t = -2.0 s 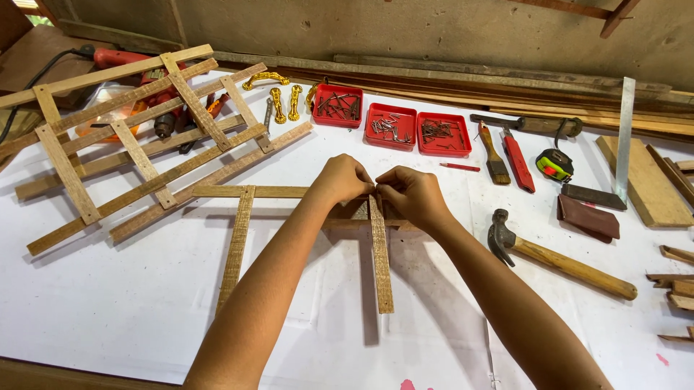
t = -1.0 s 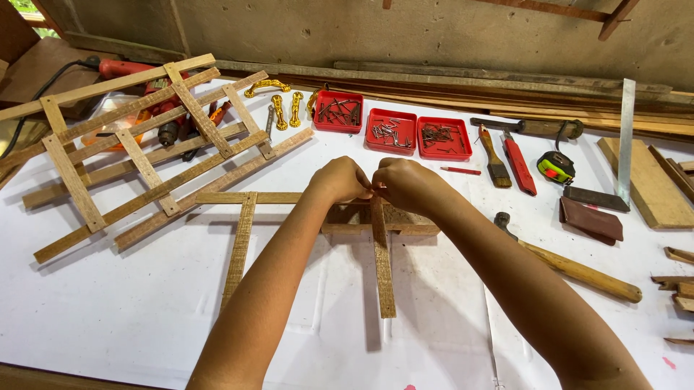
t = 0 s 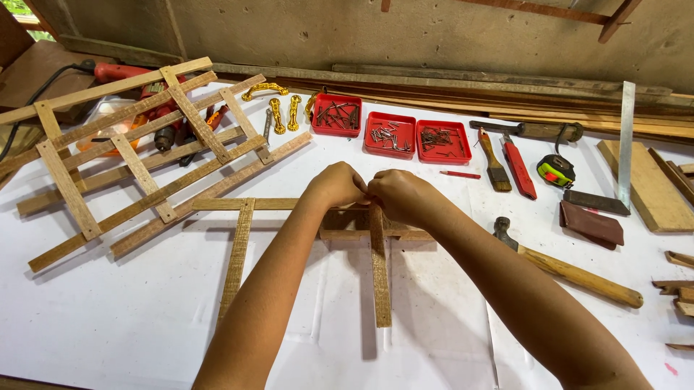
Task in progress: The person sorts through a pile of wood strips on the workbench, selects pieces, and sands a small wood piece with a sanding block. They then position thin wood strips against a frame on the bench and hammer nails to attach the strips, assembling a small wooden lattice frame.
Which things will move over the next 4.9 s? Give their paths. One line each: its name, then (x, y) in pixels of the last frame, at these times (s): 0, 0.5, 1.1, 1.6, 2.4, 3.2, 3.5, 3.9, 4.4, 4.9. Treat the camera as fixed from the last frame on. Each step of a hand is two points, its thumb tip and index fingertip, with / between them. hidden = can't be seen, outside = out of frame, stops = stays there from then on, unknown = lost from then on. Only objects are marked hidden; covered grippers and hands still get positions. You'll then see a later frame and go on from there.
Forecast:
claw hammer with wooden handle: (553, 265) (553, 265) (553, 265) (553, 265) (555, 268) (460, 269) (431, 269) stops
partial wooden frame with two cross strips: (295, 206) (295, 207) (314, 203) (314, 203) (314, 203) (314, 203) (314, 203) (298, 206) (294, 203) (293, 203)
left hand: (365, 207)/(362, 197) (367, 207)/(363, 197) (380, 195)/(382, 184) (495, 222)/(499, 218) (514, 257)/(509, 250) (421, 265)/(423, 261) (406, 225)/(409, 221) (360, 198)/(365, 180) (355, 204)/(364, 196) (359, 203)/(364, 194)
right hand: (370, 199)/(378, 198) (375, 200)/(378, 199) (390, 205)/(389, 190) (511, 234)/(508, 222) (534, 264)/(531, 249) (440, 285)/(439, 265) (418, 236)/(415, 221) (374, 203)/(369, 183) (373, 201)/(369, 193) (373, 199)/(368, 192)

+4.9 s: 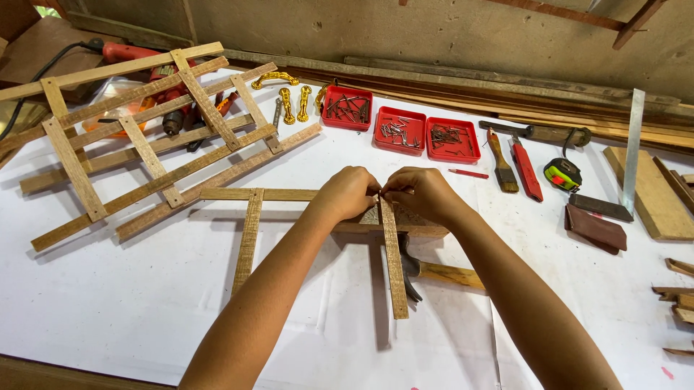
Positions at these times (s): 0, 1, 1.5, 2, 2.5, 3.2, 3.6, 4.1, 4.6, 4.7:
claw hammer with wooden handle: (438, 272) (438, 272) (438, 272) (463, 277) (480, 246) (416, 194) (407, 188) stops
partial wooden frame with two cross strips: (306, 197) (309, 197) (325, 203) (325, 203) (325, 203) (308, 193) stops
left hand: (374, 202)/(379, 192) (378, 197)/(377, 192) (401, 203)/(400, 198) (424, 285)/(415, 272) (458, 237)/(447, 232) (382, 202)/(380, 187) (377, 198)/(380, 190) stops
right hand: (388, 198)/(384, 191) (390, 197)/(389, 187) (416, 210)/(415, 197) (432, 290)/(438, 270) (460, 258)/(454, 239) (383, 195)/(392, 185) (387, 198)/(388, 189) (386, 193)/(389, 191) stops

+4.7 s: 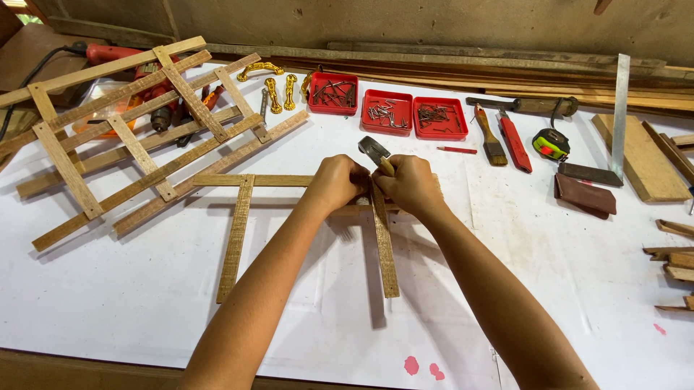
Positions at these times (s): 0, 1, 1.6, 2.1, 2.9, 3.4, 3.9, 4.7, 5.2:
claw hammer with wooden handle: (395, 175) (425, 165) (425, 180) (426, 180) (437, 197) (434, 197) (434, 202) (422, 181) (423, 169)
left hand: (363, 187)/(369, 177) (375, 187)/(373, 179) (377, 190)/(372, 182) (378, 186)/(375, 177) (378, 190)/(372, 180) (376, 188)/(373, 180) (377, 188)/(375, 178) (369, 190)/(367, 181) (370, 176)/(366, 167)
right hand: (375, 177)/(379, 179) (406, 164)/(407, 171) (404, 176)/(407, 184) (401, 179)/(414, 180) (403, 190)/(412, 178) (404, 190)/(410, 178) (404, 196)/(414, 189) (401, 187)/(416, 188) (406, 179)/(410, 166)

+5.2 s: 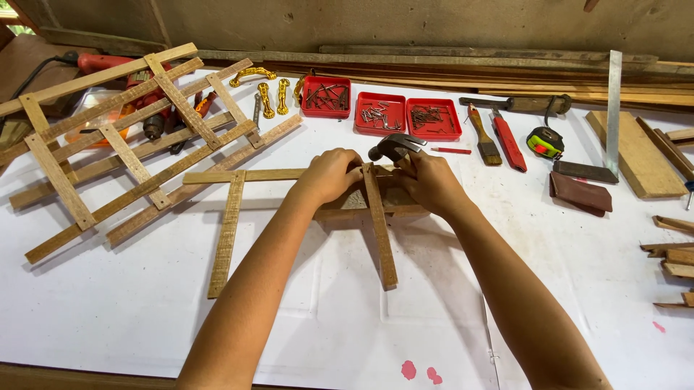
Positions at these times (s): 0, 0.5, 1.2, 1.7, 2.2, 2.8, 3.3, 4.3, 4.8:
claw hammer with wooden handle: (414, 167) (411, 169) (418, 172) (423, 191) (416, 186) (410, 184) (410, 181) (413, 201) (410, 180)
right hand: (397, 177)/(401, 164) (391, 174)/(402, 169) (399, 169)/(402, 161) (393, 183)/(402, 178) (395, 182)/(404, 182) (390, 180)/(404, 184) (388, 176)/(403, 179) (382, 179)/(395, 182) (389, 175)/(402, 178)

